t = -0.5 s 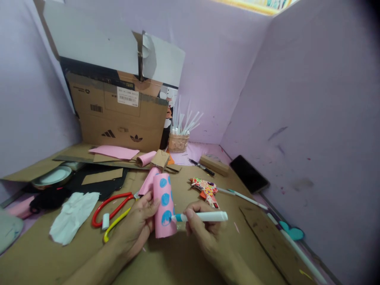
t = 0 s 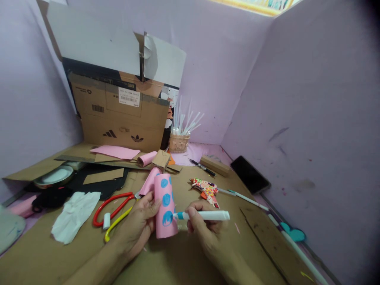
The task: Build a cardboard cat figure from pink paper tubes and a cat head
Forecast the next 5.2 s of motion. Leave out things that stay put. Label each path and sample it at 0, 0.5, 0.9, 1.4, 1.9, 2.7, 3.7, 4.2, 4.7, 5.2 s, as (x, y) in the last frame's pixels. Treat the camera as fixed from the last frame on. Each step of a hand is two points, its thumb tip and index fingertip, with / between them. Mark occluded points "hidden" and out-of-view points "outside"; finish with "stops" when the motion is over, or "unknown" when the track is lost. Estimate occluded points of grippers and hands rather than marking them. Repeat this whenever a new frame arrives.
left hand: (166, 199)/(163, 183) (169, 201)/(163, 182) (170, 201)/(163, 183) (169, 199)/(163, 186) (169, 199)/(165, 189) (169, 199)/(166, 190) (173, 204)/(167, 187) (172, 201)/(167, 190) (173, 204)/(167, 189) (171, 201)/(167, 189)
right hand: (189, 207)/(187, 221) (186, 211)/(184, 226) (185, 210)/(183, 224) (186, 210)/(184, 225) (187, 211)/(185, 225) (189, 210)/(187, 225) (186, 212)/(184, 227) (187, 212)/(187, 228) (184, 214)/(182, 228) (187, 212)/(186, 228)

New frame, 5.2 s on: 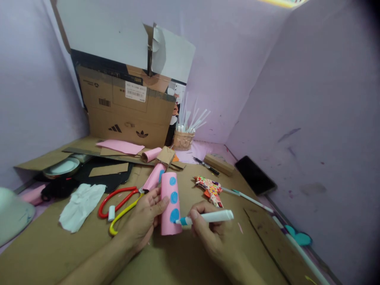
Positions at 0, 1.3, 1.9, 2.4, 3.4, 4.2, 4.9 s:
pink tube with blue dots: (171, 203) (170, 203) (170, 203) (170, 204) (170, 203) (169, 202) (175, 215)
white marker with blue tip: (206, 218) (208, 217) (207, 217) (204, 220) (205, 220) (222, 201) (216, 196)
left hand: (176, 197)/(171, 186) (175, 197)/(170, 186) (176, 196)/(169, 185) (176, 197)/(170, 186) (177, 200)/(170, 185) (170, 196)/(170, 184) (175, 205)/(178, 188)
right hand: (192, 209)/(190, 224) (194, 207)/(191, 222) (194, 208)/(192, 222) (188, 212)/(186, 224) (190, 211)/(188, 226) (210, 193)/(202, 191) (202, 192)/(203, 184)

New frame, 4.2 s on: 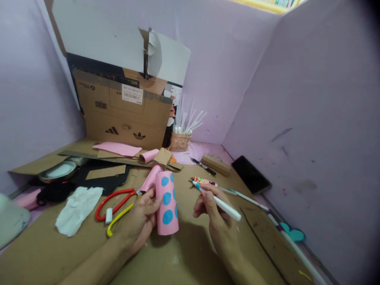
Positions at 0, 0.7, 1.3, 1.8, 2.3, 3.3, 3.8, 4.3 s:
pink tube with blue dots: (166, 203) (173, 216) (167, 215) (164, 205) (176, 216) (124, 164) (116, 164) (116, 163)
white marker with blue tip: (217, 201) (211, 196) (225, 188) (216, 179) (211, 188) (161, 203) stops
left hand: (167, 197)/(168, 186) (172, 206)/(175, 189) (167, 207)/(163, 187) (163, 201)/(166, 195) (174, 202)/(176, 201) (116, 177)/(115, 172) (109, 176)/(109, 170) (110, 176)/(105, 172)
right hand: (206, 193)/(199, 192) (198, 192)/(200, 184) (226, 190)/(221, 182) (217, 186)/(211, 179) (199, 200)/(202, 182) unknown

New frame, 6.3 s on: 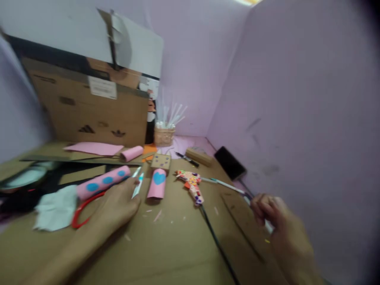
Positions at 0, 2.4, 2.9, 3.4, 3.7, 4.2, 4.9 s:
white marker with blue tip: (137, 187) (139, 189) (134, 206) (137, 227) (148, 189) (152, 182) (146, 184)
white marker cap: hidden hidden hidden outside (134, 177) (134, 186) (131, 181)
left hand: (137, 192)/(140, 187) (117, 250)/(116, 270) unknown
right hand: (262, 193)/(263, 220) (148, 185)/(144, 197) (143, 195)/(145, 206) (142, 196)/(142, 203) (149, 187)/(147, 196) (154, 185)/(149, 192) (151, 189)/(147, 187)

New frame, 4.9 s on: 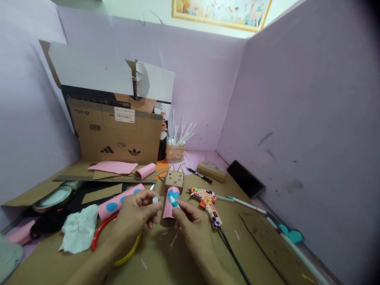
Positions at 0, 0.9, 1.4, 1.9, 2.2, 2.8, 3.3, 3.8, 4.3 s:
white marker with blue tip: (175, 204) (175, 215) (170, 227) (178, 220) (264, 192) (281, 226) stops
white marker cap: (156, 200) (162, 210) (153, 224) (159, 214) (249, 184) (258, 196) (265, 207) stops
cardboard cat head on pink tube with heart: (173, 192) (173, 192) (173, 192) (173, 192) (173, 192) (173, 192) (173, 192) (165, 186) (191, 200)
left hand: (163, 202)/(162, 200) (150, 216)/(170, 214) (163, 197)/(170, 203) (142, 186)/(158, 190) (152, 186)/(156, 193) (148, 188)/(146, 193) (175, 203)/(171, 196) (161, 207)/(158, 190) (142, 197)/(142, 180)
right hand: (172, 208)/(167, 205) (172, 217)/(168, 211) (163, 229)/(157, 229) (174, 217)/(168, 222) (258, 193)/(255, 193) (224, 203)/(219, 201) (182, 186)/(190, 177) (187, 191)/(195, 183) (200, 192)/(195, 185)

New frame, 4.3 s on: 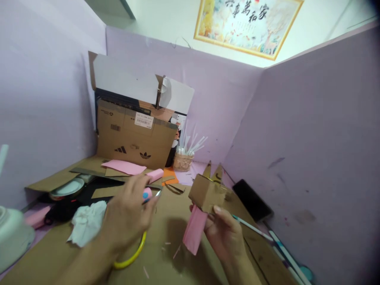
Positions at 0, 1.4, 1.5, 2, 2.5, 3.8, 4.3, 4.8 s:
pink tube with blue dots: (144, 195) (148, 202) (159, 211) (177, 207) (166, 224) (166, 220) (162, 217) (161, 216)
cardboard cat head on pink tube with heart: (200, 212) (160, 190) stops
colorful patterned glue gun: (212, 214) (212, 214) (212, 214) (212, 214) (212, 214) (219, 214) (216, 220) (212, 226)
left hand: (154, 202)/(155, 185) (147, 210)/(157, 189) (150, 216)/(161, 193) (154, 199)/(147, 184) (181, 239)/(174, 224) (169, 224)/(175, 214) (162, 218)/(169, 207) (158, 215)/(166, 205)
right hand: (210, 206)/(205, 197) (160, 220)/(173, 181) (158, 226)/(168, 190) (190, 210)/(192, 193) (213, 215)/(220, 230) (211, 232)/(211, 239) unknown

